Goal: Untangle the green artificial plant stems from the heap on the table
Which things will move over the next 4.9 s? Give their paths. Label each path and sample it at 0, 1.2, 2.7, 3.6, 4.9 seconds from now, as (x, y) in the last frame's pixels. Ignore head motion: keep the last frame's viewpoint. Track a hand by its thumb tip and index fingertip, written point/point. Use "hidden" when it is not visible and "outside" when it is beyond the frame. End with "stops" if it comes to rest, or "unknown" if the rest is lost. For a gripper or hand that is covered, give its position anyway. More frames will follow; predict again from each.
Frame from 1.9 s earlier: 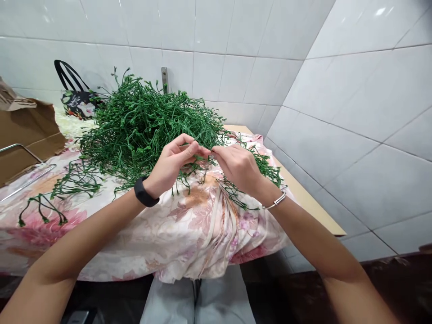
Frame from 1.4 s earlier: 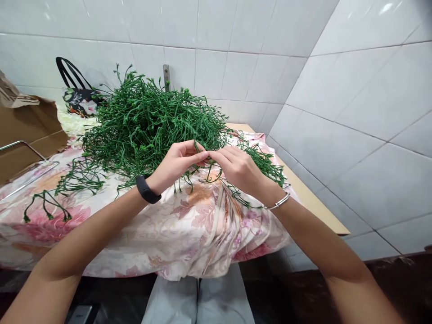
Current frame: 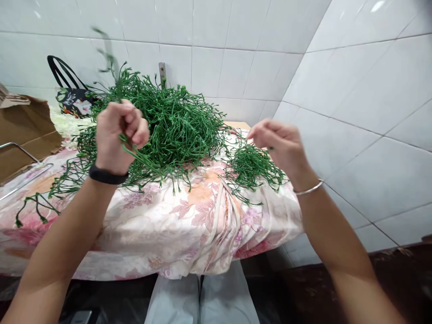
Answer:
green branched plastic stem: (123, 121) (199, 169) (241, 161) hidden hidden
left hand: (151, 112)/(140, 128) (190, 136)/(203, 137) (158, 113)/(183, 130) (166, 116)/(184, 134) (66, 93)/(94, 100)
right hand: (252, 129)/(245, 140) (213, 159)/(210, 157) (240, 158)/(242, 162) (248, 126)/(246, 126) (164, 31)/(174, 43)

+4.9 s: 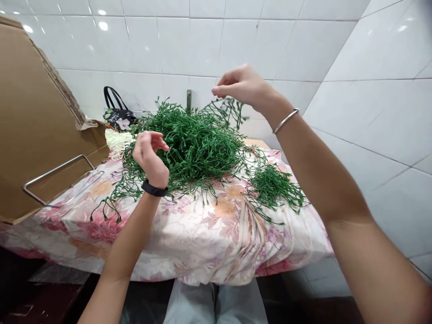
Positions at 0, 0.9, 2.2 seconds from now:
bunch of green plastic stems: (227, 111) (207, 183) (114, 158)
left hand: (146, 133)/(160, 137) (123, 132)/(135, 136) unknown
right hand: (212, 89)/(216, 95) (211, 172)/(208, 174) (120, 146)/(117, 148)

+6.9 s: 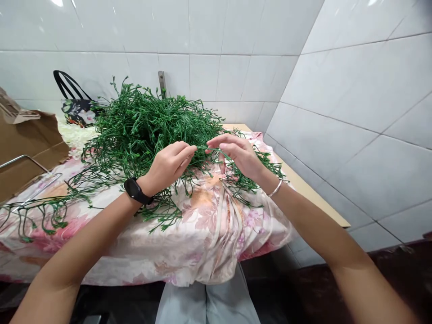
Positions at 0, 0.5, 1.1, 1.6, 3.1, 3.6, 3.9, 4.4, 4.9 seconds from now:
bunch of green plastic stems: (186, 176) (189, 176) (188, 178) (187, 179) (189, 185) (182, 177) (184, 179) stops
small green plastic sprig: hidden hidden (210, 172) (205, 177) (206, 171) (233, 136) (240, 143) hidden hidden
left hand: (191, 157)/(198, 151) (196, 164)/(206, 158) (205, 170)/(202, 166) (204, 174)/(199, 173) (203, 170)/(192, 178) (189, 152)/(183, 162) (189, 157)/(188, 165) (195, 160)/(193, 167) (192, 161)/(194, 167)
right hand: (221, 145)/(210, 144) (212, 163)/(204, 155) (209, 166)/(208, 162) (206, 171)/(210, 169) (207, 172)/(218, 177) (237, 135)/(228, 137) (238, 138)/(235, 136) (250, 137)/(251, 138) unknown

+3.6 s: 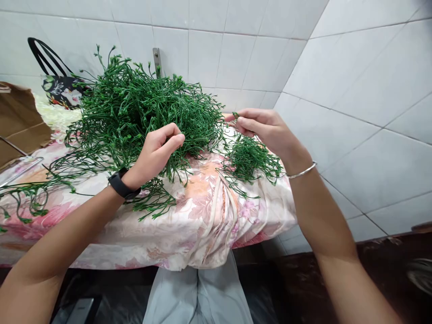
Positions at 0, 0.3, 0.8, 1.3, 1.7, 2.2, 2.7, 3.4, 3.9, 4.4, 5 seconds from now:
bunch of green plastic stems: (175, 164) (178, 166) (180, 169) (180, 168) (188, 162) (187, 166) (183, 167) (189, 164) stops
small green plastic sprig: (234, 121) (240, 128) hidden hidden hidden hidden hidden hidden hidden hidden hidden
small green plastic sprig: hidden hidden hidden hidden hidden (201, 156) (290, 83) hidden hidden hidden hidden
left hand: (184, 136)/(178, 147) (184, 142)/(183, 150) (191, 145)/(189, 154) (187, 146)/(190, 153) (192, 144)/(196, 147) (197, 152)/(197, 154) (195, 151)/(194, 156) (192, 156)/(202, 134) (201, 155)/(203, 139) (198, 159)/(201, 141) (199, 163)/(204, 148)
right hand: (239, 119)/(228, 122) (239, 123)/(236, 121) (252, 124)/(253, 126) unknown

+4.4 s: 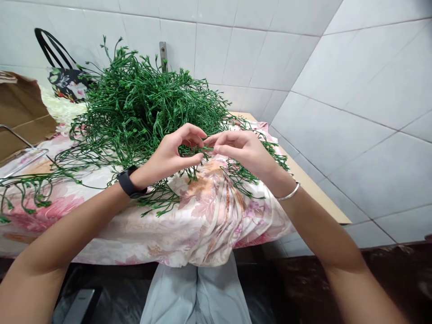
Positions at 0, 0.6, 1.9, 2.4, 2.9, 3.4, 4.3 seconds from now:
bunch of green plastic stems: (193, 162) (194, 163) (185, 171) (185, 170) (192, 166) (198, 154) (191, 160)
thin curved green sprig: hidden (206, 166) (303, 93) hidden hidden hidden hidden
left hand: (204, 157)/(208, 137) (205, 160)/(210, 145) (197, 151)/(197, 158) (192, 148)/(199, 156) (202, 153)/(206, 148) (224, 130)/(213, 145) (211, 135)/(207, 140)
right hand: (215, 148)/(215, 152) (210, 163)/(209, 164) (316, 94)/(309, 96) (256, 154)/(253, 157) (228, 135)/(223, 141) (226, 134)/(224, 139) (233, 136)/(231, 140)

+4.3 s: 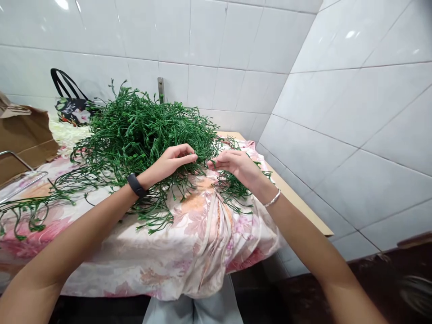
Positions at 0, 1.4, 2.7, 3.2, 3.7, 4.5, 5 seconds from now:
left hand: (199, 157)/(196, 160) (202, 169)/(204, 165) (204, 166)/(202, 171) (207, 172)/(206, 178) (199, 168)/(191, 177) (195, 156)/(204, 145) (203, 165)/(209, 146)
right hand: (218, 157)/(217, 160) (213, 160)/(220, 164) (205, 166)/(203, 164) (206, 171)/(208, 174) (213, 165)/(220, 173) (234, 143)/(234, 141) (199, 169)/(205, 175)

